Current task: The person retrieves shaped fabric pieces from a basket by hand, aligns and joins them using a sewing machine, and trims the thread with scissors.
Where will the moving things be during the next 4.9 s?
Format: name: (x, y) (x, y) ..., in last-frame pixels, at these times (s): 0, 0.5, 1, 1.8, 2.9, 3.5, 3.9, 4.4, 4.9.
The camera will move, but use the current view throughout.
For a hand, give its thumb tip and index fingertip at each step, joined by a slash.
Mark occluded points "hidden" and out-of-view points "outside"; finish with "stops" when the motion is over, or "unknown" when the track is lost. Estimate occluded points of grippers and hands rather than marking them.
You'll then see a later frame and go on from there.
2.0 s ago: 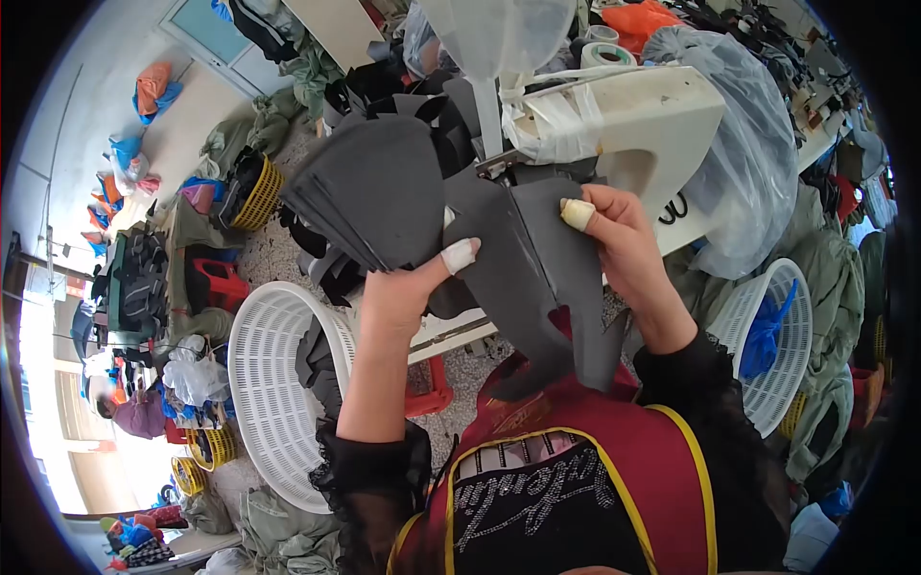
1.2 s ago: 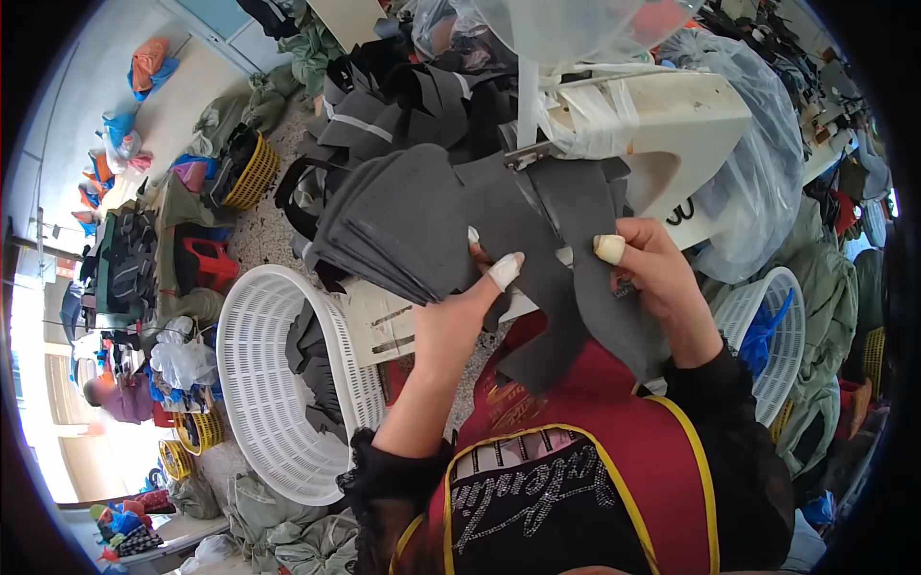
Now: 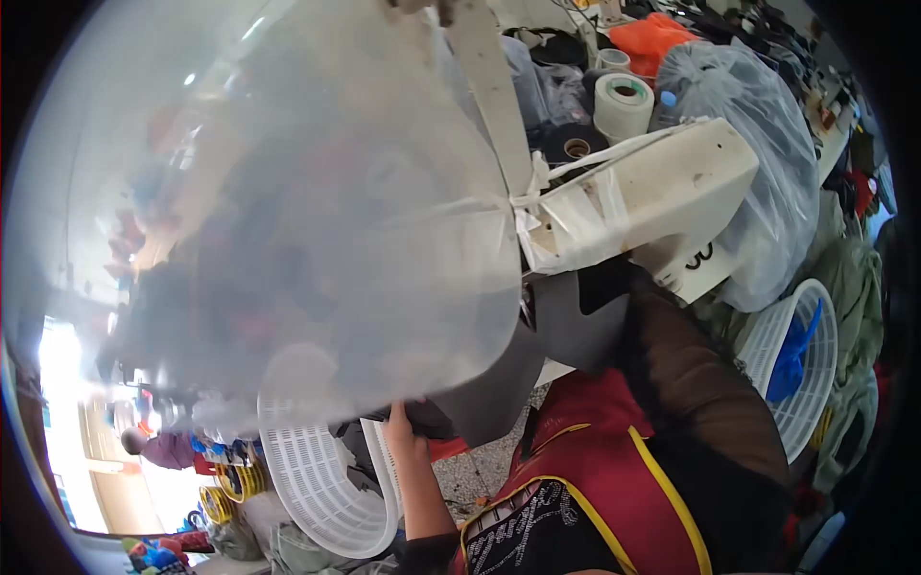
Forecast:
stack of gray fabric pieces: (348, 427) (343, 490) (422, 475) (304, 409) (375, 304) (423, 415) (452, 453) (344, 408) (387, 308)
gray shaped fabric piece: (525, 352) (511, 375) (511, 375) hidden hidden hidden hidden hidden hidden
gray shaped fabric piece: hidden hidden hidden (516, 469) (526, 337) (504, 408) (504, 408) (504, 408) hidden
gray shaped fabric piece: hidden hidden hidden hidden hidden hidden (467, 456) (517, 447) (541, 371)
left hand: (398, 388)/(396, 383) (369, 487)/(366, 473) (495, 511)/(480, 465) (433, 442)/(409, 414) (450, 322)/(434, 312) (479, 446)/(466, 409) (477, 489)/(468, 436) (456, 425)/(425, 410) (478, 332)/(452, 324)
right hand: (620, 221)/(627, 207) (621, 368)/(614, 357) (472, 516)/(463, 499) (582, 392)/(589, 407) (583, 275)/(584, 281) (482, 444)/(475, 393) (494, 422)/(490, 416) (553, 405)/(537, 402) (595, 304)/(589, 314)

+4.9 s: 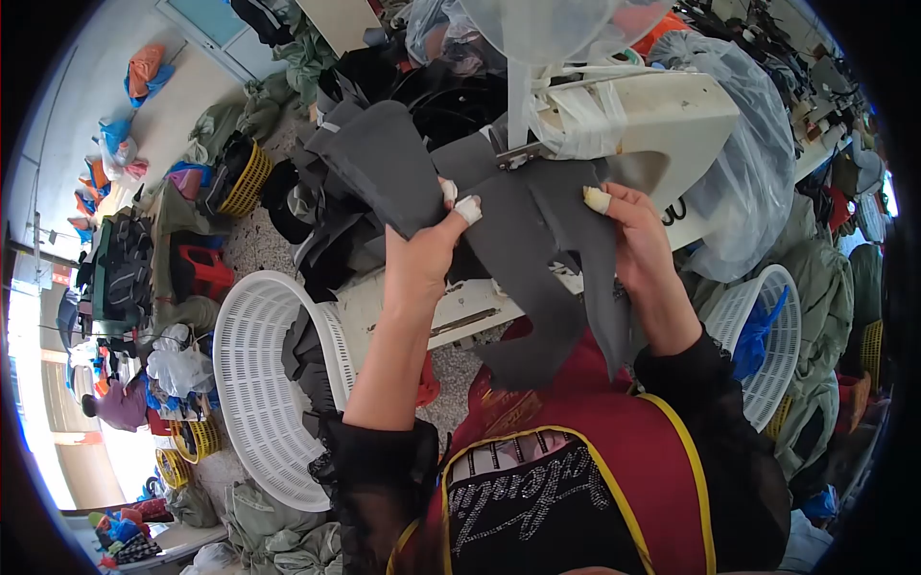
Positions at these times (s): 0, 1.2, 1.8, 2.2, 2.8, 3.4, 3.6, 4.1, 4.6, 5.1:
stack of gray fabric pieces: (386, 172) (448, 271) (463, 346) (454, 353) (315, 332) (387, 184) (386, 175) (395, 171) (413, 267) (521, 308)
gray shaped fabric piece: (544, 237) (528, 204) (528, 204) (528, 204) (528, 204) hidden hidden hidden hidden hidden
gray shaped fabric piece: hidden hidden (509, 302) (500, 304) (499, 327) (549, 245) (545, 236) (545, 232) (525, 209) (525, 209)
left hand: (476, 204)/(451, 195) (492, 314)/(473, 274) (459, 385)/(467, 333) (442, 382)/(457, 324) (360, 346)/(354, 311) (473, 220)/(455, 217) (474, 210)/(455, 213) (489, 215)/(460, 207) (461, 303)/(467, 282) (462, 262)/(471, 269)
right hand: (591, 190)/(585, 199) (501, 279)/(477, 240) (513, 306)/(496, 302) (501, 312)/(484, 308) (519, 336)/(484, 316) (588, 186)/(573, 195) (585, 172)/(574, 188) (582, 201)/(588, 219) (589, 230)/(582, 190) (573, 250)/(565, 264)

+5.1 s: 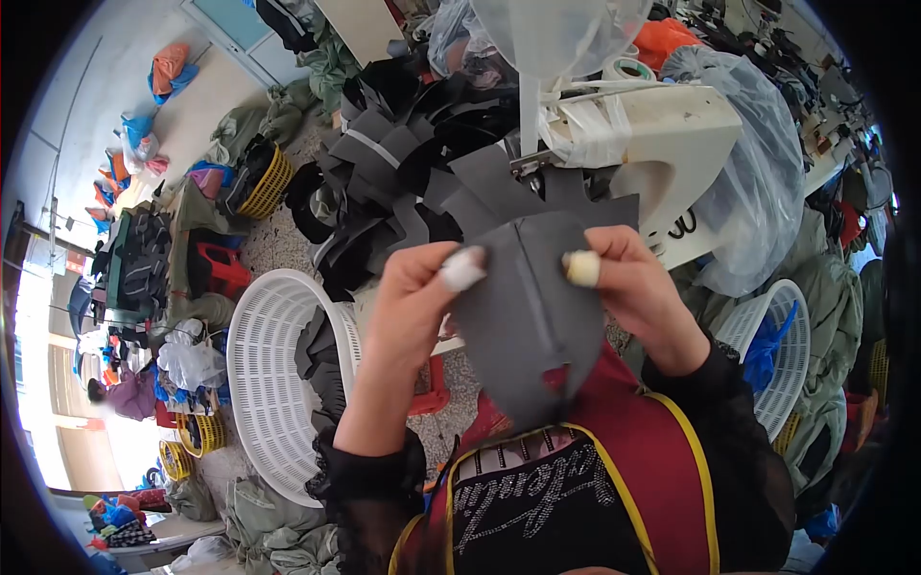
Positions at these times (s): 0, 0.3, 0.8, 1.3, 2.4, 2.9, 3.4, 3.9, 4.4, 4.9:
stack of gray fabric pieces: (530, 302) (552, 241) (545, 232) (512, 205) hidden hidden (525, 235) stops
stack of gray fabric pieces: hidden hidden hidden hidden (315, 343) (244, 361) (345, 413) (338, 387) (360, 407) (295, 375)
gray shaped fabric piece: hidden hidden hidden hidden hidden hidden hidden hidden (383, 364) (430, 379)
left hand: (476, 251)/(484, 262) (496, 200)/(498, 225) (514, 243)/(508, 268) (424, 227)/(434, 232) (333, 320)/(314, 313) (216, 382)/(207, 370) (294, 403)/(281, 375) (330, 397)/(352, 361) (380, 410)/(380, 374) (383, 405)/(344, 340)
right hand: (577, 247)/(570, 260) (604, 203)/(592, 206) (599, 249)/(608, 266) (631, 189)/(618, 175) (616, 339)/(613, 341) (498, 360)/(492, 347) (353, 415)/(337, 385) (357, 397)/(331, 345) (388, 338)/(376, 337) (446, 387)/(430, 375)

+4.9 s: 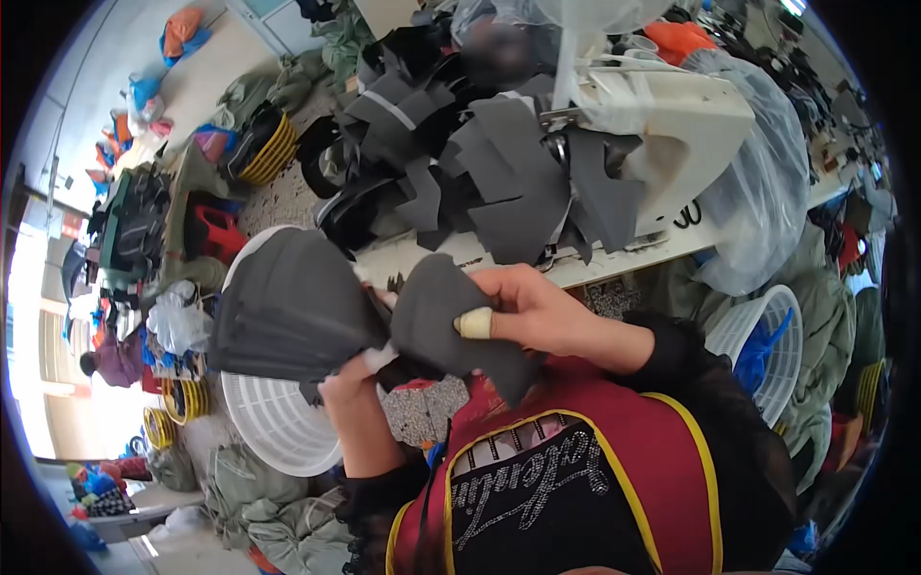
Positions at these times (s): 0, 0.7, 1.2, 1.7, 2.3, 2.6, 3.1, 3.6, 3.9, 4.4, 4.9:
stack of gray fabric pieces: (299, 309) (453, 143) (458, 125) (427, 111) (399, 203) (417, 208) (400, 189) (411, 146) (479, 144) (458, 143) (371, 137)
gray shaped fabric piece: (449, 316) (583, 203) (584, 182) (564, 179) (556, 154) (556, 154) (556, 154) (556, 154) hidden hidden hidden
gray shaped fabric piece: hidden hidden hidden hidden (463, 169) (487, 187) (569, 213) (642, 176) (592, 168) (596, 158) (586, 132)
left hand: (393, 346)/(355, 277) (511, 180)/(491, 153) (504, 153)/(498, 140) (454, 126)/(451, 114) (473, 270)/(458, 205) (466, 284)/(457, 226) (480, 258)/(457, 193) (528, 225)/(503, 160) (522, 171)/(510, 155) (513, 173)/(485, 148) (451, 164)/(430, 126)
right hand: (467, 324)/(449, 314) (617, 162)/(604, 164) (613, 168)/(611, 183) (611, 155)/(612, 164) (497, 188)/(481, 153) (500, 201)/(487, 186) (564, 212)/(544, 215) (672, 212)/(663, 201) (624, 166)/(611, 169) (625, 193)/(630, 213) (644, 152)/(643, 136)

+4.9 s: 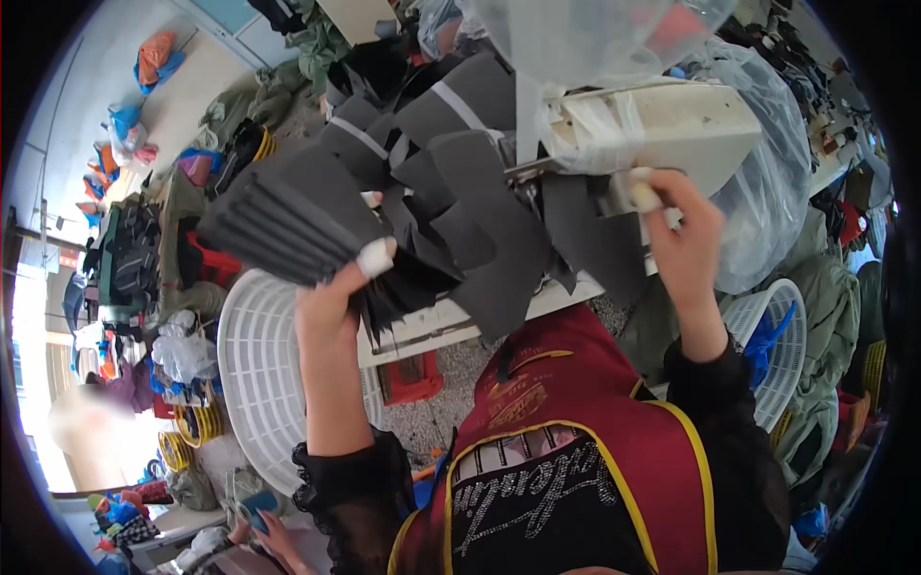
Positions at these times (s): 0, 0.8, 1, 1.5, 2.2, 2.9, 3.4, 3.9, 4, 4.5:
stack of gray fabric pieces: (309, 230) (393, 275) (390, 270) (427, 301) (324, 261) (387, 190) (373, 171) (356, 277) (353, 293) (393, 302)
gray shaped fabric piece: hidden hidden hidden (486, 292) (550, 293) (554, 255) (523, 250) (521, 231) (521, 231) hidden
left hand: (400, 250)/(375, 199) (470, 354)/(440, 274) (466, 346)/(435, 269) (463, 370)/(446, 303) (431, 310)/(410, 250) (469, 227)/(438, 191) (435, 197)/(418, 173) (467, 365)/(424, 272) (467, 379)/(427, 288) (431, 386)/(414, 309)
right hand: (632, 200)/(630, 179) (493, 299)/(481, 219) (486, 313)/(481, 235) (480, 308)/(467, 278) (592, 263)/(567, 243) (595, 217)/(591, 232) (583, 195)/(580, 210) (513, 298)/(490, 211) (505, 310)/(484, 220) (538, 313)/(520, 300)

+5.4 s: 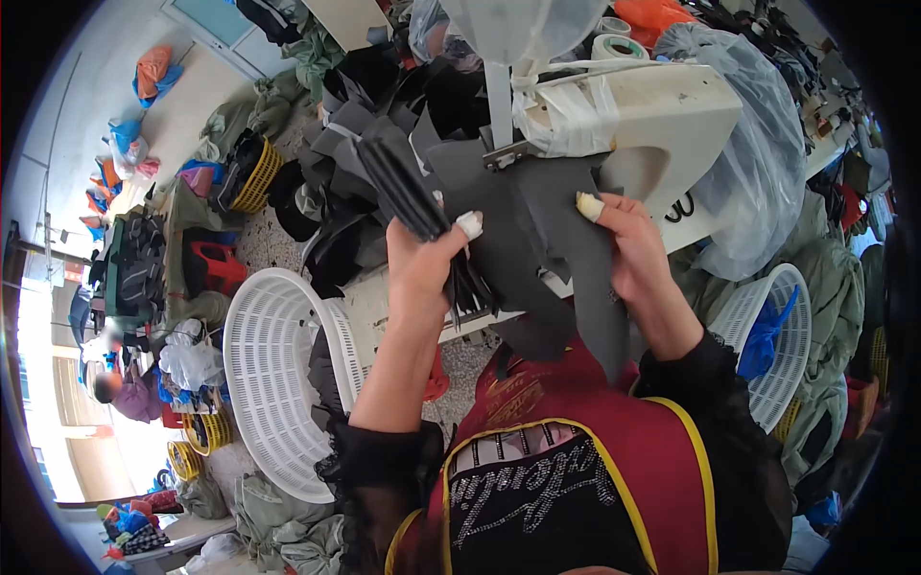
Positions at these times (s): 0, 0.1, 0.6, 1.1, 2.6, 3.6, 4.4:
stack of gray fabric pieces: (414, 194) (410, 194) (396, 174) (307, 227) (397, 212) (336, 202) (442, 294)
gray shaped fabric piece: (541, 237) (539, 229) (526, 228) (497, 216) (497, 216) hidden hidden
gray shaped fabric piece: hidden hidden hidden hidden (539, 253) (510, 220) (474, 188)
left hand: (475, 218)/(450, 210) (476, 214)/(450, 206) (455, 194)/(426, 183) (413, 268)/(382, 195) (468, 237)/(431, 213) (413, 218)/(382, 193) (475, 372)/(459, 297)
right hand: (585, 200)/(569, 207) (582, 197)/(572, 208) (601, 165)/(594, 189) (581, 255)/(565, 214) (584, 211)/(566, 212) (589, 175)/(587, 170) (473, 310)/(464, 282)

